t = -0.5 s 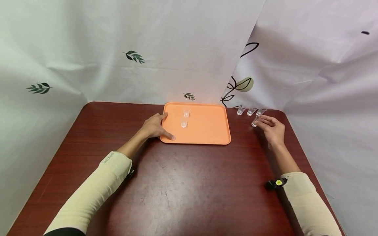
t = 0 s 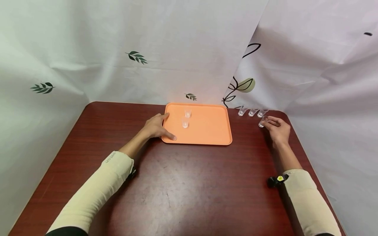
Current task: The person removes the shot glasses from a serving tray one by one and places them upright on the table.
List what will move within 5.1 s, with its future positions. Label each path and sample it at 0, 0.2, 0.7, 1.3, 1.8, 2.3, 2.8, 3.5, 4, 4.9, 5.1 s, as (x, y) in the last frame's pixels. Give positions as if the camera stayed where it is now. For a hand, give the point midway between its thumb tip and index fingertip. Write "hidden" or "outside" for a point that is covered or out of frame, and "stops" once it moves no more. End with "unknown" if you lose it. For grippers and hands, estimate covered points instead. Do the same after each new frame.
right hand: (264, 119) (265, 118) (267, 119) (267, 124) (262, 127) (248, 126) (233, 122) (216, 123) (202, 123) (184, 121) (183, 120)

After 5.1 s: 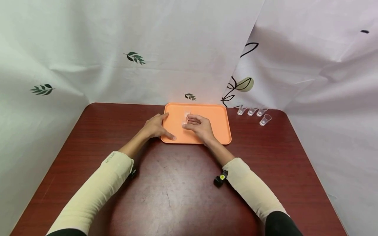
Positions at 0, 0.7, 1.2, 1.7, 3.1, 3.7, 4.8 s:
clear shot glass: (185, 123) (185, 123) (187, 124) (194, 127) (216, 129) (230, 127) (250, 121)
right hand: (182, 120) (180, 121) (183, 123) (190, 124) (214, 126) (229, 124) (250, 118)

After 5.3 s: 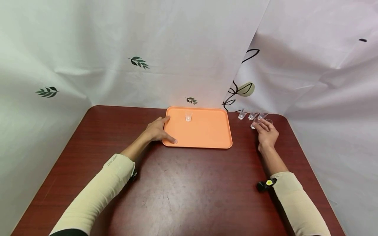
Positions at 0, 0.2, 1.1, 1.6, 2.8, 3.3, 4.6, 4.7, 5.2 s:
clear shot glass: (188, 117) (188, 117) (188, 117) (188, 117) (188, 117) (188, 117) (191, 122) (194, 124) (203, 128)
right hand: (255, 120) (257, 120) (256, 129) (243, 126) (205, 119) (191, 117) (186, 119) (188, 121) (199, 125)

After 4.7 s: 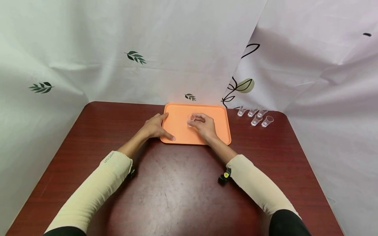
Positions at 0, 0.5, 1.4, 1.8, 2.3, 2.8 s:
clear shot glass: (192, 121) (201, 125) (220, 126) (230, 122) (239, 120) (242, 120)
right hand: (187, 118) (198, 122) (218, 121) (229, 118) (239, 116) (242, 116)

